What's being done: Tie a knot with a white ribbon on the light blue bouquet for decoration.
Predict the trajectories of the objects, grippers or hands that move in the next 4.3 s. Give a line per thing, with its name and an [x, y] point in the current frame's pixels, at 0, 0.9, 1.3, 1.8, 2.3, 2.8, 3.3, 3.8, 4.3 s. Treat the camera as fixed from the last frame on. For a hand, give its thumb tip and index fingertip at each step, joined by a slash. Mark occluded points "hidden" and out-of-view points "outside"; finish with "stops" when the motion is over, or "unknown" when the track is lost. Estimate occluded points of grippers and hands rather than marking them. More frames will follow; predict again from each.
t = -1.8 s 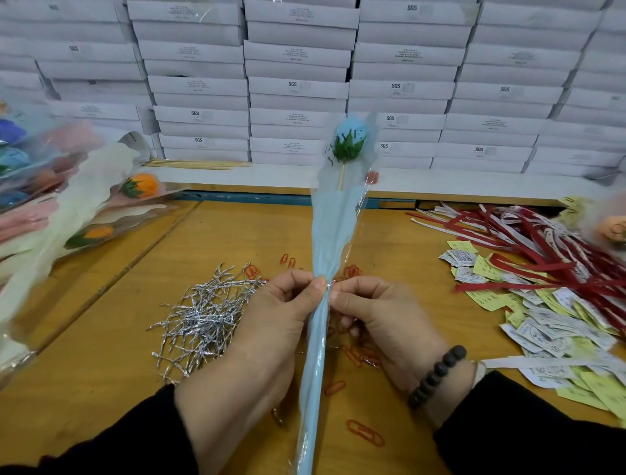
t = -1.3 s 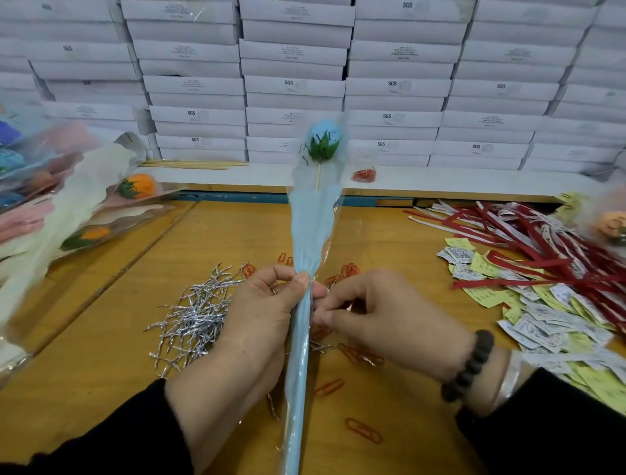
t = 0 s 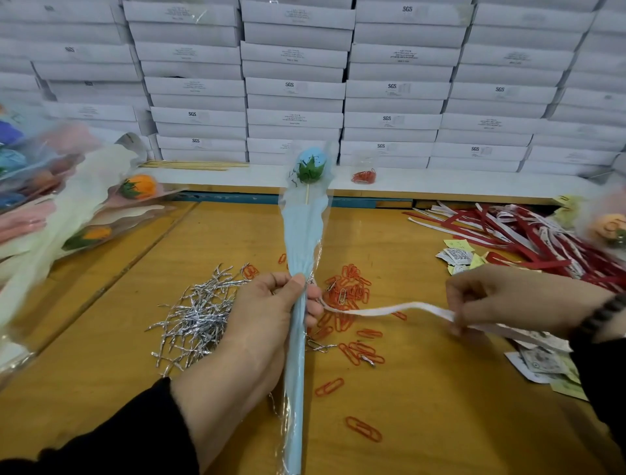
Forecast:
light blue wrapped rose bouquet: [300, 276] [316, 273] [326, 280] [338, 278] [337, 281] [327, 304] [315, 314] [309, 322] [310, 322]
white printed ribbon: [425, 308] [340, 295] [362, 305] [381, 343] [375, 342] [363, 351] [346, 346] [326, 331] [334, 294]
left hand: [304, 273]/[310, 283] [321, 272]/[321, 286] [333, 280]/[333, 292] [302, 256]/[332, 293] [310, 265]/[316, 280] [319, 265]/[322, 273] [320, 285]/[324, 296] [319, 291]/[321, 302] [317, 293]/[328, 301]
right hand: [444, 321]/[454, 327] [356, 285]/[358, 284] [334, 242]/[320, 286] [332, 259]/[318, 278] [327, 267]/[317, 284] [307, 292]/[307, 299] [318, 325]/[301, 310] [336, 315]/[366, 332] [383, 205]/[379, 229]

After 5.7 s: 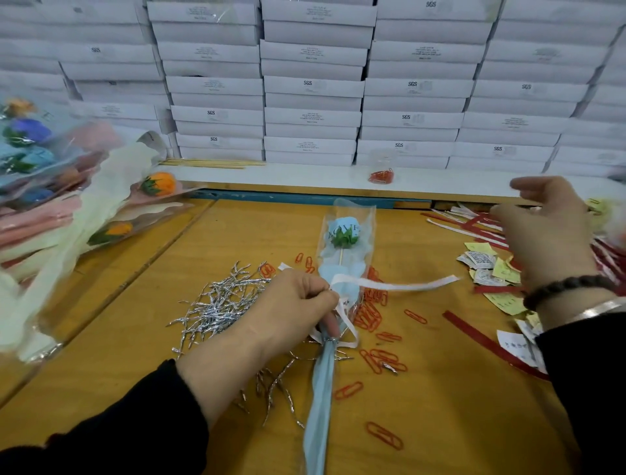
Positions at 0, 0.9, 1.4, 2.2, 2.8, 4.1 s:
light blue wrapped rose bouquet: [332, 328] [331, 330] [335, 337] [333, 338] [336, 343] [332, 316]
white printed ribbon: [357, 284] [348, 305] [335, 308] [346, 314] [340, 308] [340, 289]
left hand: [335, 293]/[329, 324] [336, 285]/[332, 313] [335, 280]/[326, 305] [334, 284]/[341, 305] [339, 286]/[343, 310] [311, 277]/[320, 276]
right hand: [497, 208]/[502, 183] [350, 297]/[353, 307] [327, 315]/[338, 300] [342, 299]/[329, 298] [341, 308]/[334, 311] [373, 314]/[380, 318]

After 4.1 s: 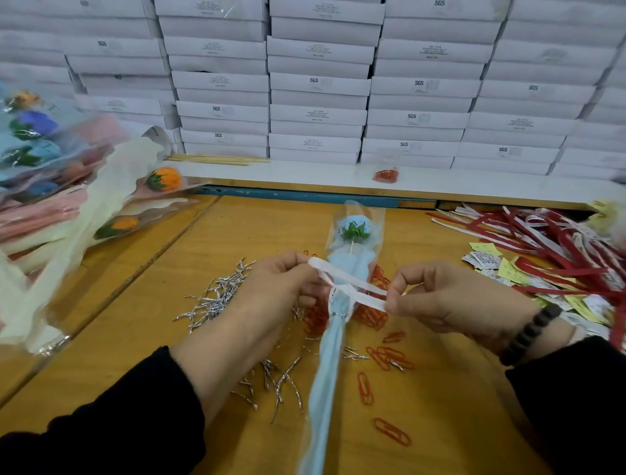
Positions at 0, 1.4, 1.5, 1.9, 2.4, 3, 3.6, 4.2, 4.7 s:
light blue wrapped rose bouquet: [339, 313] [348, 322] [354, 309] [362, 300] [356, 300] [345, 312] [339, 312] [334, 318] [339, 315]
white printed ribbon: [347, 286] [344, 324] [346, 311] [356, 301] [349, 300] [343, 302] [345, 307] [340, 298] [346, 298]
left hand: [318, 274]/[328, 273] [335, 329]/[336, 319] [333, 316]/[332, 318] [346, 295]/[337, 288] [322, 288]/[321, 294] [345, 270]/[341, 288] [349, 276]/[344, 316] [349, 291]/[331, 319] [354, 295]/[353, 316]
right hand: [381, 312]/[388, 316] [357, 312]/[356, 318] [360, 305]/[362, 311] [366, 302]/[370, 305] [364, 305]/[368, 311] [351, 327]/[352, 332] [355, 291]/[371, 318] [352, 294]/[321, 282] [343, 294]/[326, 275]

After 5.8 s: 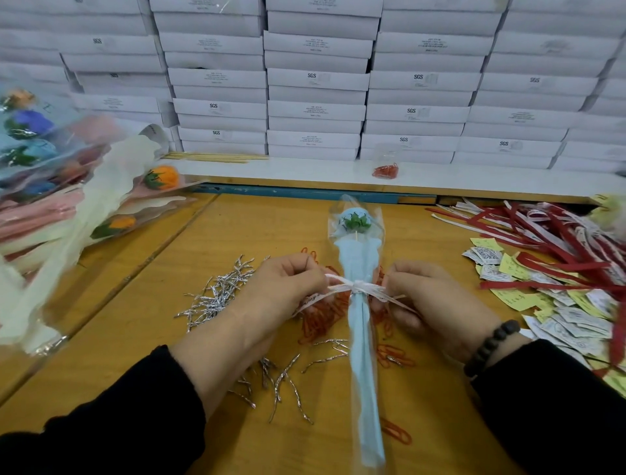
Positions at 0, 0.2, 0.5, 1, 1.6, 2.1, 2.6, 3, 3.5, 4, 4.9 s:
light blue wrapped rose bouquet: [359, 292] [355, 291] [352, 290] [356, 294] [331, 293] [320, 304] [289, 314] [279, 340] [283, 368] [284, 361] [291, 365]
white printed ribbon: [357, 286] [355, 284] [353, 283] [358, 287] [329, 289] [315, 318] [241, 369] [194, 388] [202, 380] [222, 349] hidden
left hand: [327, 287]/[322, 293] [328, 286]/[316, 288] [328, 281]/[325, 283] [319, 272]/[327, 285] [323, 249]/[307, 262] [335, 310]/[328, 241] [330, 300]/[335, 285] [335, 297]/[334, 303] [335, 283]/[328, 296] [335, 253]/[337, 266] [319, 256]/[323, 264]
right hand: [379, 290]/[376, 296] [380, 292]/[374, 295] [378, 280]/[377, 291] [387, 275]/[398, 280] [358, 287]/[367, 286] [357, 256]/[353, 271] [322, 274]/[322, 284] [333, 275]/[340, 282] [356, 246]/[348, 254] [342, 272]/[347, 264] [378, 256]/[376, 259]

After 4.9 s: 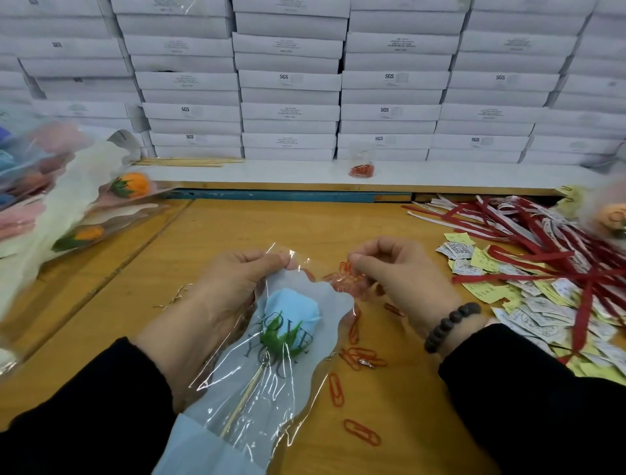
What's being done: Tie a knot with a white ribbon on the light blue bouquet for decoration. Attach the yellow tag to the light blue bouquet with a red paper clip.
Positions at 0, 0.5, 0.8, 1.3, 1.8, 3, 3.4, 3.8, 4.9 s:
light blue wrapped rose bouquet: [264, 372] [264, 371] [264, 372] [267, 370] [272, 372] [273, 375] [275, 376] [276, 377] [280, 381]
yellow tag with white patterned back: hidden hidden hidden [409, 244] [317, 244] [323, 247] [323, 255] [310, 244] [307, 272]
left hand: [291, 259]/[296, 267] [294, 258]/[302, 267] [294, 259]/[300, 269] [293, 259]/[302, 268] [297, 261]/[303, 271] [302, 263]/[304, 274] [303, 262]/[305, 276] [303, 268]/[308, 274] [317, 261]/[318, 278]
right hand: [349, 256]/[347, 259] [468, 291]/[478, 286] [480, 274]/[480, 274] [414, 245]/[417, 244] [325, 243]/[318, 236] [327, 234]/[329, 234] [316, 255]/[306, 221] [316, 234]/[305, 238] [305, 252]/[307, 253]

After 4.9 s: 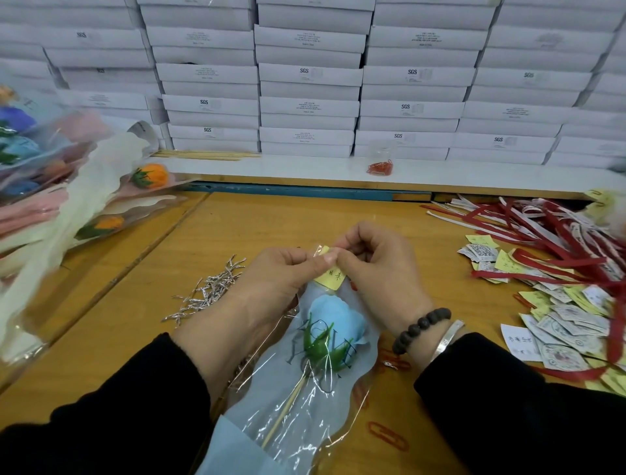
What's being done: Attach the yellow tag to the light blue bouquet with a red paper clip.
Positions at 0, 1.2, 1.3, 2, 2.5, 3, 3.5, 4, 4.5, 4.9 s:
yellow tag with white patterned back: [330, 269] [324, 272] [324, 273] [329, 273] [330, 276] [328, 276] [333, 278] stops
red paper clip: hidden [411, 312] [409, 312] [346, 256] [343, 252] [339, 254] [341, 254] [342, 255] [339, 258] [337, 261]
left hand: [341, 258]/[341, 276] [327, 265]/[325, 269] [328, 265]/[325, 268] [333, 265]/[334, 269] [334, 267]/[332, 271] [332, 267]/[331, 270] [337, 270]/[335, 271] [339, 272]/[337, 273] [338, 274]/[334, 275] [337, 273]/[329, 276]
right hand: [327, 249]/[330, 250] [404, 309]/[407, 307] [403, 310]/[405, 307] [345, 250]/[344, 250] [343, 242]/[335, 241] [336, 247]/[332, 246] [343, 240]/[337, 241] [337, 241]/[336, 244] [336, 245]/[335, 247] [335, 250]/[334, 251]

